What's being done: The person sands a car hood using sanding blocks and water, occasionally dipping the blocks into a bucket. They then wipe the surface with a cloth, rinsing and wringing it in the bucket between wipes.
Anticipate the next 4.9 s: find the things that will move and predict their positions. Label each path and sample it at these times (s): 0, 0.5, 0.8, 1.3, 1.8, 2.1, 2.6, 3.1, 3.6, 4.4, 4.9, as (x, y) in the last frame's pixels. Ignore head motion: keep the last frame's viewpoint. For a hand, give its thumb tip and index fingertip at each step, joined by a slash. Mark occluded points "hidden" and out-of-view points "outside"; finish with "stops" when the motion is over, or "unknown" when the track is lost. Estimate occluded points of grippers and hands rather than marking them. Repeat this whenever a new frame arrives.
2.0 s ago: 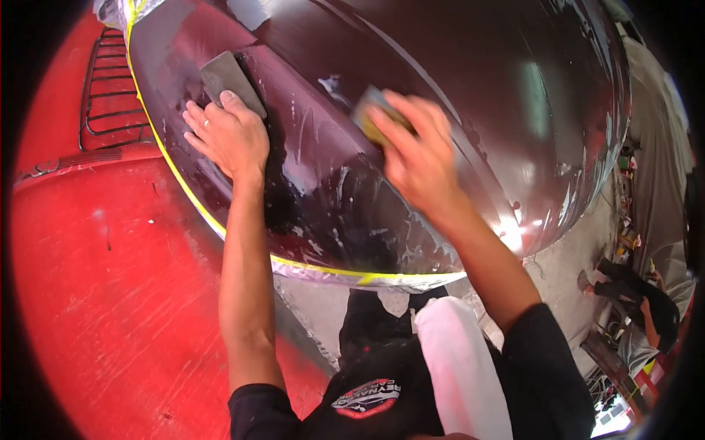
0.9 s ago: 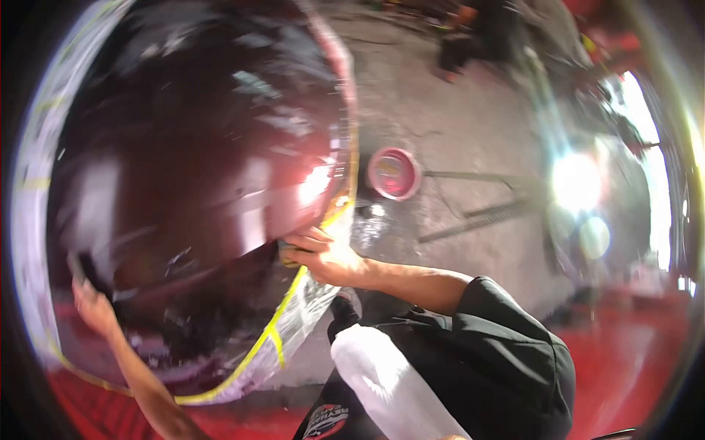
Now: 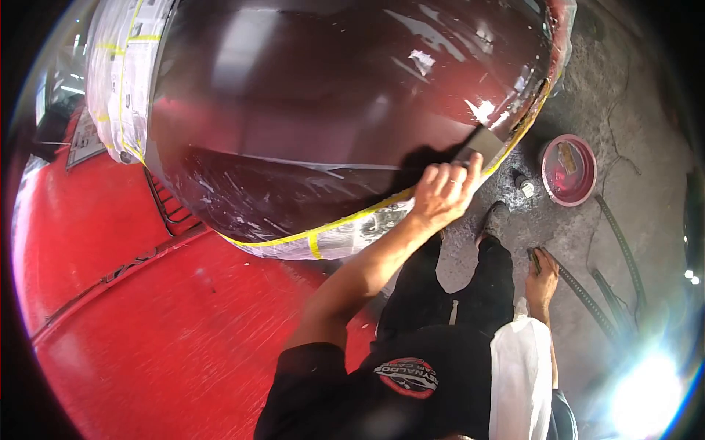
dark flat sanding block: (479, 147) (237, 122) (172, 99) (513, 111) (387, 81) (164, 67) (579, 113) outside outside hidden hidden
yellow sanding block with sandpaper: (534, 261) (535, 268) (483, 273) (493, 277) (495, 279) (495, 278) hidden hidden hidden hidden hidden
left hand: (460, 174)/(470, 152) (260, 146)/(238, 139) (171, 105)/(163, 103) (466, 123)/(472, 101) (388, 120)/(370, 107) (186, 63)/(173, 65) (512, 100)/(513, 82) (338, 7)/outside outside (580, 189)/(585, 175) (524, 198)/(527, 190)
right hand: (532, 261)/(537, 248) (529, 270)/(535, 260) (485, 275)/(488, 264) (491, 279)/(495, 271) (494, 279)/(499, 271) (493, 282)/(500, 273) (496, 278)/(502, 270) (500, 272)/(510, 261) (505, 260)/(514, 250) (512, 275)/(519, 269) (541, 251)/(544, 248)

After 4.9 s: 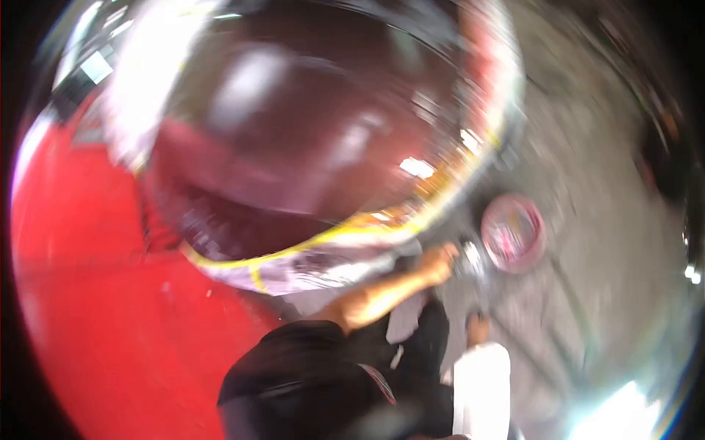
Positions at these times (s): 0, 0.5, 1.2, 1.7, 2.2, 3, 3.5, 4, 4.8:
dark flat sanding block: hidden (502, 228) (513, 213) (509, 218) stops
yellow sanding block with sandpaper: hidden (508, 259) hidden hidden hidden hidden hidden (534, 228) hidden
pink cloth: (508, 246) (508, 246) (514, 245) (531, 238) (519, 236) (522, 239) (524, 241) (532, 261) (522, 242)
left hand: (448, 257)/(454, 250) (496, 241)/(499, 234) (516, 227)/(514, 227) (524, 223)/(527, 237) (522, 243)/(521, 243) (518, 237)/(523, 228) (531, 227)/(528, 241) (532, 264)/(537, 264) (520, 251)/(517, 247)
right hand: (473, 309)/(479, 307) (506, 257)/(508, 259) (513, 249)/(515, 245) (536, 243)/(541, 237) (515, 263)/(526, 246) (517, 243)/(519, 238) (523, 244)/(528, 245) (542, 259)/(544, 245) (536, 221)/(540, 227)

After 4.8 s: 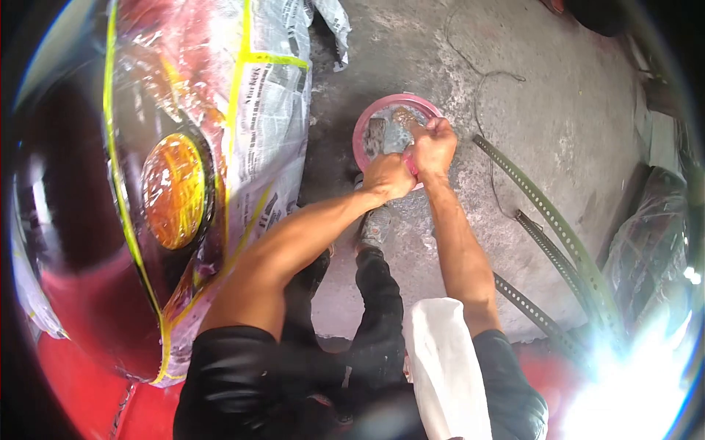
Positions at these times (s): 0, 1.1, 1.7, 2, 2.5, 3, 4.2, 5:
pink cloth: (411, 163) (122, 430) hidden hidden hidden (67, 326) (63, 332) (32, 272)
left hand: (415, 176)/(410, 171) (121, 432)/(114, 412) outside/(101, 421) outside/(102, 415) unknown
right hand: (418, 119)/(428, 126) outside/(119, 431) unknown

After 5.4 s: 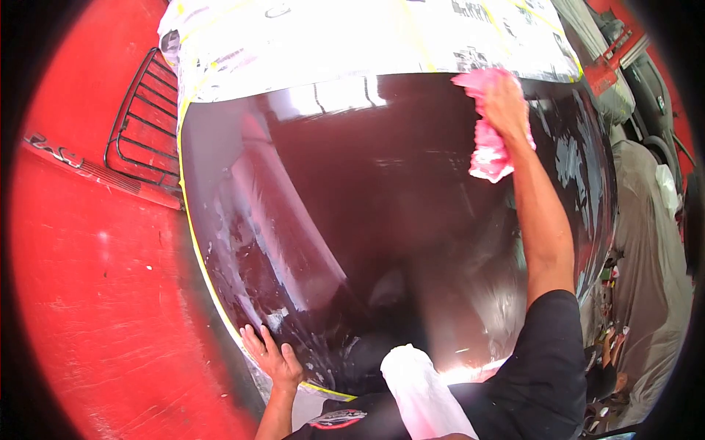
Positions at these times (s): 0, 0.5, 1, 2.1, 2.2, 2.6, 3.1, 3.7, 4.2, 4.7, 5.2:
pink cloth: (492, 123) (424, 137) (390, 115) (536, 334) (526, 347) (532, 335) (458, 116) (522, 303) (471, 385) (490, 374) (527, 352)
left hand: (283, 343)/(261, 322) (286, 344)/(264, 322) (285, 344)/(262, 323) (290, 343)/(263, 322) (290, 342)/(263, 322) (289, 340)/(262, 321) (288, 342)/(264, 322) (291, 343)/(264, 322) (286, 335)/(264, 316) (315, 347)/(287, 336) (479, 343)/(469, 330)
right hand: (486, 88)/(497, 75) (393, 94)/(415, 71) (370, 91)/(373, 67) (550, 329)/(558, 328) (534, 343)/(545, 340) (546, 319)/(559, 327) (451, 83)/(479, 76) (528, 287)/(551, 279) (483, 374)/(499, 384) (513, 362)/(515, 375) (550, 336)/(553, 340)

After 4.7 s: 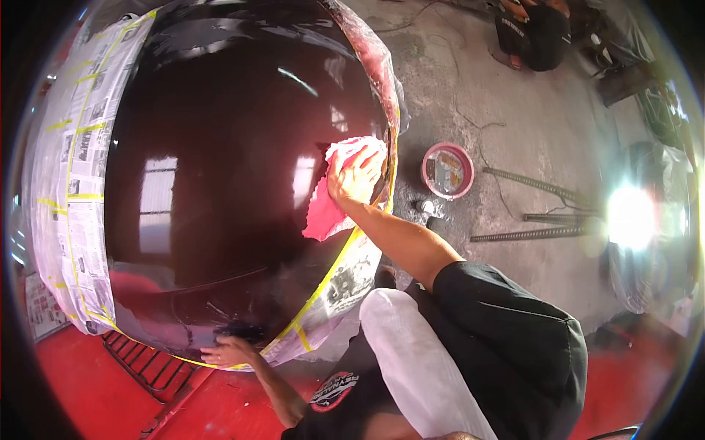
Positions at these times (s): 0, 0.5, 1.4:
pink cloth: (342, 185) (349, 125) (347, 87)
left hand: (216, 332)/(201, 342) (258, 207)/(225, 222) (256, 217)/(226, 233)
right hand: (336, 153)/(373, 147) (337, 91)/(366, 81) (336, 61)/(360, 52)

